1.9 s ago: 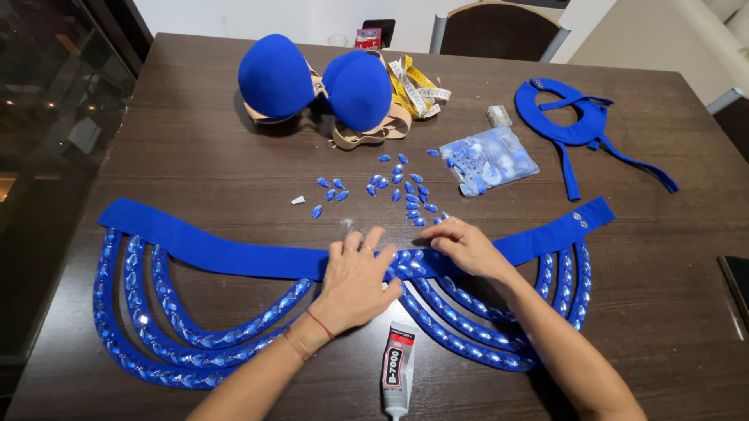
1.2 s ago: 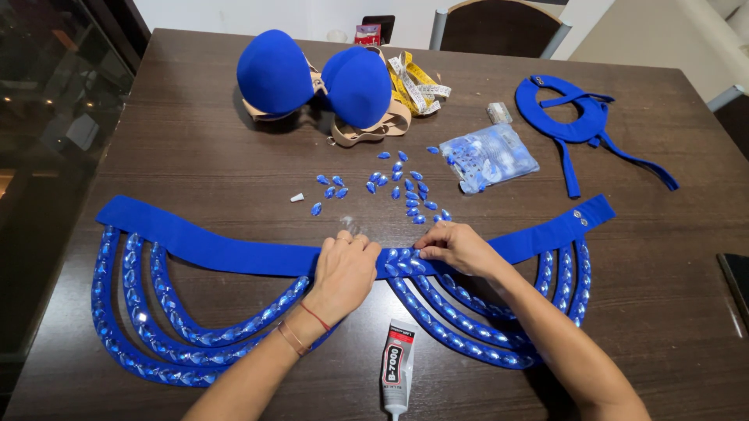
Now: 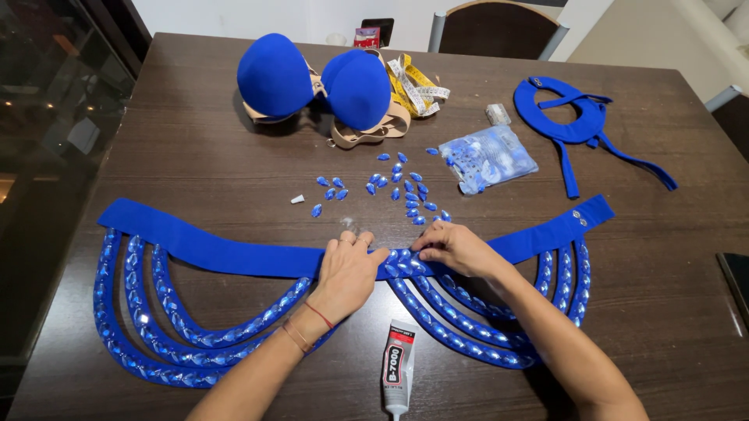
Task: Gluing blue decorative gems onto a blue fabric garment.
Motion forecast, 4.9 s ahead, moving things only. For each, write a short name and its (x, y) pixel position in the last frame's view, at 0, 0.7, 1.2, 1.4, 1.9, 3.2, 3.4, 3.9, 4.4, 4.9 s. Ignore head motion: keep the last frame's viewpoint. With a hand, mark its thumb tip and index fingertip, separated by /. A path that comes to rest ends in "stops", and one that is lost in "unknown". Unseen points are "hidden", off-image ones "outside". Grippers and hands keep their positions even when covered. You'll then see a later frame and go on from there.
left hand: (370, 261)/(383, 258) (368, 258)/(376, 253) (365, 255)/(372, 252) (364, 257)/(370, 253) (366, 257)/(370, 254) (364, 257)/(367, 253) (363, 255)/(365, 255) (361, 254)/(358, 249) (357, 251)/(340, 245) (363, 253)/(348, 248)
right hand: (418, 257)/(413, 249) (423, 254)/(418, 245) (423, 273)/(425, 267) (423, 274)/(425, 267) (423, 271)/(418, 266) (437, 246)/(433, 236) (432, 250)/(428, 242) (429, 238)/(427, 228) (409, 205)/(409, 189) (416, 203)/(417, 191)

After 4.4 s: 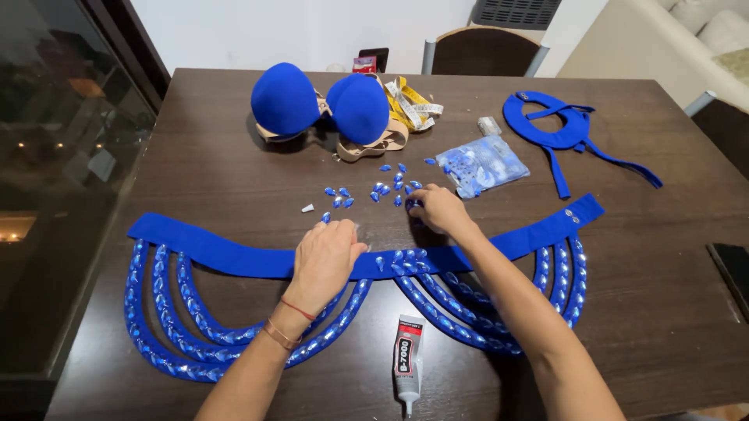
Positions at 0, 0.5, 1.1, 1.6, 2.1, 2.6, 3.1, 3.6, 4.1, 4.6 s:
B-7000 glue tube: (408, 359) (408, 359) (408, 359) (408, 359) (396, 357) (465, 322) (487, 345) (485, 353) (481, 360) (482, 368)
blue teardrop gem: hidden (418, 193) (416, 265) (396, 273) (362, 289) (384, 309) (407, 330) (409, 336) stops
left hand: (364, 250)/(348, 245) (369, 253)/(356, 248) (422, 269)/(421, 266) (404, 286)/(392, 262) (374, 303)/(358, 281) (391, 322)/(380, 295) (416, 344)/(404, 322) (416, 349)/(403, 326) stops
right hand: (410, 212)/(409, 197) (417, 211)/(417, 199) (423, 272)/(420, 262) (414, 356)/(436, 307) (396, 391)/(400, 321) (469, 348)/(454, 311) (458, 351)/(468, 333) (450, 340)/(451, 326) (451, 347)/(458, 345) (458, 358)/(462, 353)

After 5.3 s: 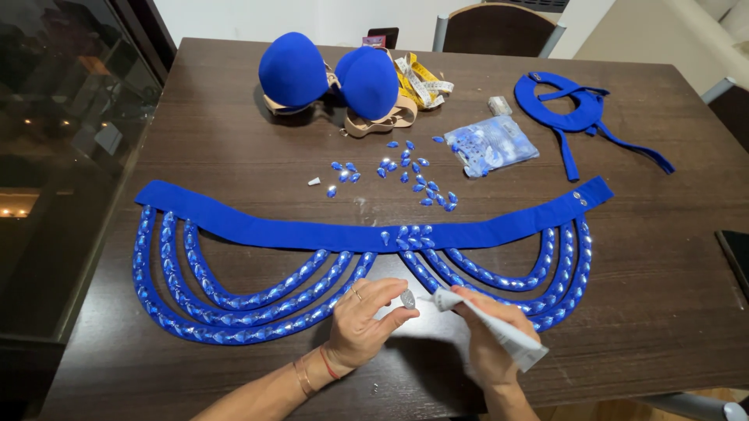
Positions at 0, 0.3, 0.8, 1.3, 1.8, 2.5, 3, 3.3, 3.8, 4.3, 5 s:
B-7000 glue tube: (491, 325) (460, 294) (408, 340) stops
blue teardrop gem: (407, 299) (400, 292) (411, 311) (436, 314) (439, 313) (442, 224) (436, 214) stops
left hand: (416, 313)/(403, 288) (408, 307)/(395, 280) (400, 310)/(411, 305) (422, 316)/(432, 323) (423, 318)/(456, 310) (397, 340)/(386, 319) (387, 322)/(378, 318) (388, 323)/(377, 319) (389, 326)/(378, 320) (388, 328)/(379, 320) (392, 331)/(379, 323)
right hand: (465, 306)/(466, 304) (438, 309)/(479, 252) (424, 320)/(441, 306) (423, 319)/(441, 317) (427, 319)/(445, 316) (443, 245)/(447, 239) (441, 245)/(445, 238) (439, 245)/(444, 238) (449, 241)/(449, 229) (448, 238)/(444, 233) (443, 236)/(441, 234)

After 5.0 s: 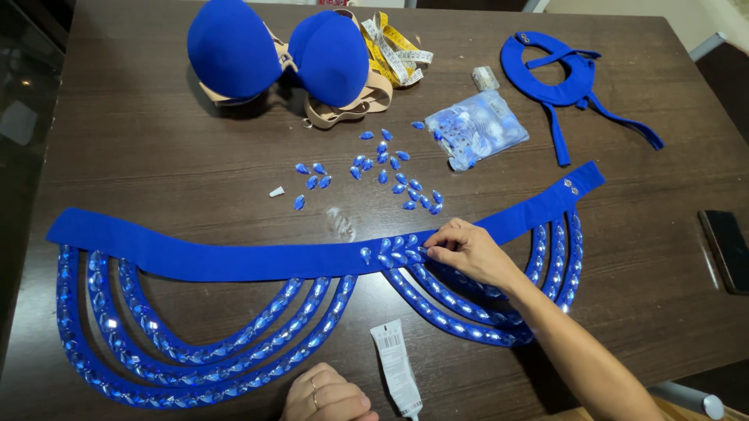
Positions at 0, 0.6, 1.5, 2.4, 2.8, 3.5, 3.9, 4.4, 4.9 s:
plastic bag of blue gems: (476, 130) (476, 130) (476, 130) (483, 133) (487, 135) (450, 152) (452, 150) (457, 168) (457, 168)
blue teardrop gem: (425, 251) (428, 253) (430, 277) stops
left hand: (384, 409)/(369, 404) (383, 414)/(370, 405) outside outside outside outside outside (369, 394)/(360, 390) (371, 251)/(367, 267)
right hand: (430, 252)/(428, 249) (432, 247)/(432, 247) (431, 221)/(438, 203) (447, 130)/(449, 132) (455, 149)/(463, 136) (404, 171)/(412, 168) (403, 168)/(396, 162) (413, 166)/(414, 161) (404, 171)/(411, 167)

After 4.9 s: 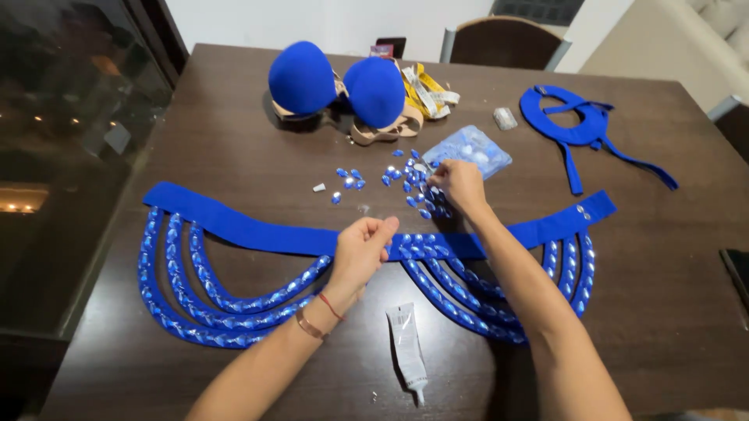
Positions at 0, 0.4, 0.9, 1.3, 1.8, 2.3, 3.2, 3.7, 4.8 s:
B-7000 glue tube: (407, 350) (407, 350) (407, 350) (409, 348) (432, 336) (488, 321) (475, 331) (481, 333) (410, 360)
blue teardrop gem: (434, 173) (413, 218) (418, 249) (377, 254) (373, 267) (406, 304) (407, 309) (405, 307) (408, 326)
left hand: (395, 220)/(390, 236) (416, 238)/(405, 209) (423, 258)/(418, 239) (380, 264)/(375, 251) (377, 280)/(371, 263) (407, 315)/(408, 301) (409, 320)/(407, 304) (408, 317)/(406, 303) (412, 343)/(418, 340)
right hand: (429, 179)/(435, 176) (418, 218)/(418, 206) (425, 250)/(431, 230) (386, 383)/(411, 298) (439, 356)/(414, 309) (448, 317)/(452, 301) (439, 315)/(444, 307) (447, 317)/(449, 310) (423, 336)/(414, 323)

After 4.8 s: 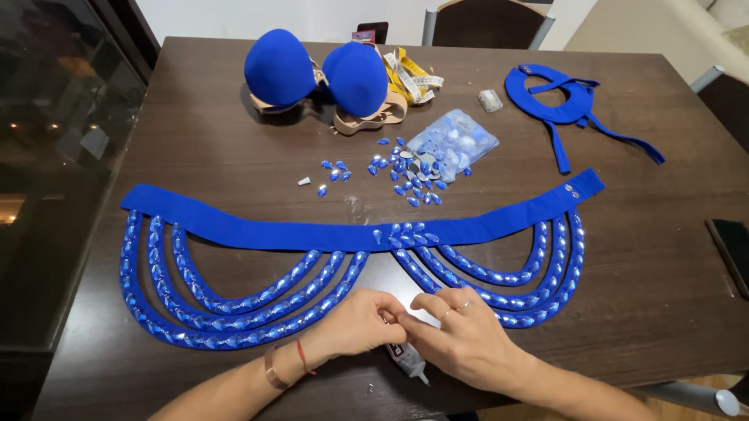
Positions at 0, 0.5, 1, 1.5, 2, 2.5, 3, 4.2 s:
blue teardrop gem: (396, 317) (409, 314) (416, 308) (414, 296) (417, 294) (422, 294) (446, 222) (430, 225)
left hand: (401, 334)/(407, 329) (420, 332)/(414, 326) (418, 324)/(414, 322) (410, 306)/(412, 304) (408, 303)/(410, 295) (417, 301)/(410, 297) (402, 285)/(393, 287) (378, 284)/(365, 287)
right hand: (411, 326)/(400, 314) (416, 316)/(417, 313) (417, 311)/(422, 305) (410, 313)/(419, 290) (420, 299)/(420, 285) (428, 289)/(426, 283) (453, 229)/(453, 219) (435, 229)/(426, 223)

